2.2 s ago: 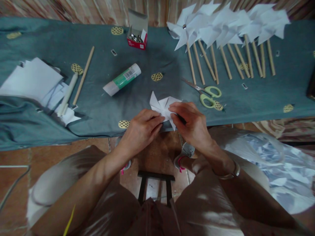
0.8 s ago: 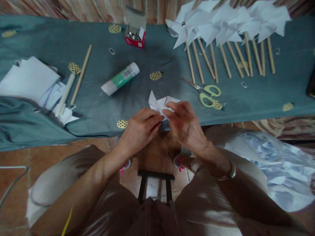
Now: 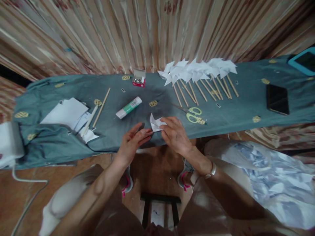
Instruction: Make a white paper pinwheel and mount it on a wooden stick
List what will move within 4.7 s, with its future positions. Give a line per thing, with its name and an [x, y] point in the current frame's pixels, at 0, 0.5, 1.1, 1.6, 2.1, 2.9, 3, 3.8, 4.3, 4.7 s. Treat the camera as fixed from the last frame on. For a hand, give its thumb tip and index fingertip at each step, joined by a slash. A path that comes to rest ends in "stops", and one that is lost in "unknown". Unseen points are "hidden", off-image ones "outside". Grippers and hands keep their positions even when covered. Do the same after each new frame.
white paper pinwheel without a stick: [157, 124] [157, 123] [155, 116] [153, 116] [156, 116] [157, 119] [157, 119] [159, 120] stops
left hand: [146, 129]/[144, 124] [148, 125]/[151, 127] [154, 118]/[151, 112] [159, 118]/[152, 110] [159, 117]/[156, 112] [159, 119]/[149, 105] [158, 119]/[148, 105] [161, 122]/[152, 107] [160, 120]/[155, 110] [161, 123]/[156, 111]
right hand: [163, 129]/[158, 130] [164, 126]/[159, 127] [162, 131]/[157, 121] [162, 133]/[155, 121] [160, 136]/[156, 121] [159, 120]/[167, 102] [159, 120]/[167, 101] [160, 121]/[164, 110] [160, 122]/[163, 112] [160, 124]/[163, 113]

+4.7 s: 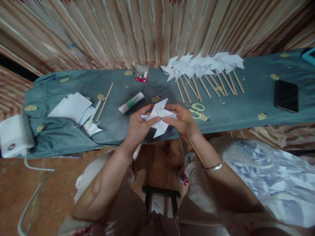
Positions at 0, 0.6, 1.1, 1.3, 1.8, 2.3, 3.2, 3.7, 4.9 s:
left hand: [162, 118]/[157, 106] [163, 118]/[157, 106] [147, 116]/[141, 104] [158, 126]/[157, 121] [158, 123]/[159, 121] stops
right hand: [161, 119]/[164, 108] [161, 119]/[164, 110] [169, 115]/[170, 107] [168, 115]/[170, 108] [163, 120]/[165, 109] [163, 121]/[164, 110] [161, 122]/[164, 111] [160, 122]/[163, 111] [163, 117]/[165, 109]

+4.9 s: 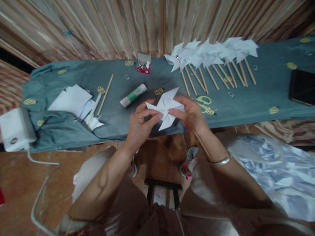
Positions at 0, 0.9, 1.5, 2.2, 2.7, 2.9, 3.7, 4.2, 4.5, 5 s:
white paper pinwheel without a stick: [165, 109] [165, 110] [167, 112] [168, 113] [165, 109] [165, 109] [167, 112] [167, 112] [165, 114] [155, 109]
left hand: [162, 115]/[162, 115] [162, 115]/[162, 117] [164, 110]/[163, 112] [170, 115]/[168, 114] [165, 110]/[164, 109] [165, 111]/[164, 109] [168, 114]/[167, 113] [169, 114]/[167, 113] [167, 115]/[165, 114] [153, 111]/[153, 111]
right hand: [167, 110]/[169, 102] [166, 112]/[168, 103] [168, 115]/[170, 105] [167, 115]/[170, 106] [169, 111]/[170, 109] [168, 111]/[172, 111] [166, 113]/[167, 109] [166, 114]/[168, 109] [164, 117]/[165, 110] [178, 97]/[171, 106]

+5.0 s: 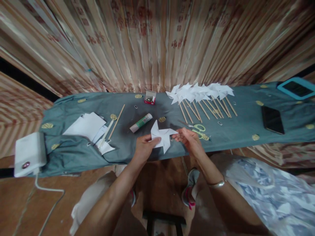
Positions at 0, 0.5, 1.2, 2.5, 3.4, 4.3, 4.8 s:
white paper pinwheel without a stick: [163, 136] [154, 135] [153, 134] [154, 134] stops
left hand: [162, 138]/[161, 138] [154, 137]/[154, 135] [152, 136]/[153, 137] [154, 136]/[155, 136] [154, 136]/[155, 137] [154, 135]/[154, 134] [154, 133]/[151, 131]
right hand: [181, 129]/[175, 133] [159, 106]/[158, 108] [150, 99]/[149, 95] [150, 99]/[149, 97] [150, 98]/[149, 98] [158, 98]/[158, 101] [168, 135]/[165, 135]

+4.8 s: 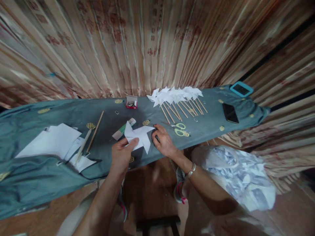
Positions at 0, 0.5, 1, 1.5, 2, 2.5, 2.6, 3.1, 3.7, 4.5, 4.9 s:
white paper pinwheel without a stick: [139, 136] [146, 136] [148, 134] [156, 134] [156, 135] [143, 132] [142, 132] [146, 133] [150, 132] [158, 132] [160, 133]
left hand: [140, 138]/[137, 136] [146, 137]/[143, 135] [149, 136]/[146, 133] [155, 136]/[155, 134] [154, 137]/[153, 136] [142, 134]/[141, 131] [142, 134]/[139, 131] [146, 134]/[143, 131] [151, 133]/[147, 131] [158, 134]/[156, 132] [162, 136]/[160, 133]

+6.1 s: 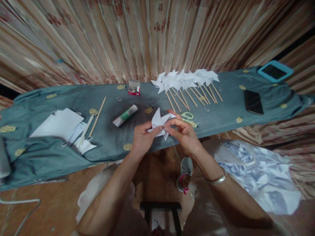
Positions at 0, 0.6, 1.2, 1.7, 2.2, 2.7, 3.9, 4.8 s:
right hand: [165, 128]/[165, 128] [164, 129]/[165, 128] [164, 129]/[165, 128] [165, 129]/[165, 128] [164, 128]/[165, 129] [164, 128]/[164, 129] [162, 127]/[166, 113] [161, 127]/[165, 114]

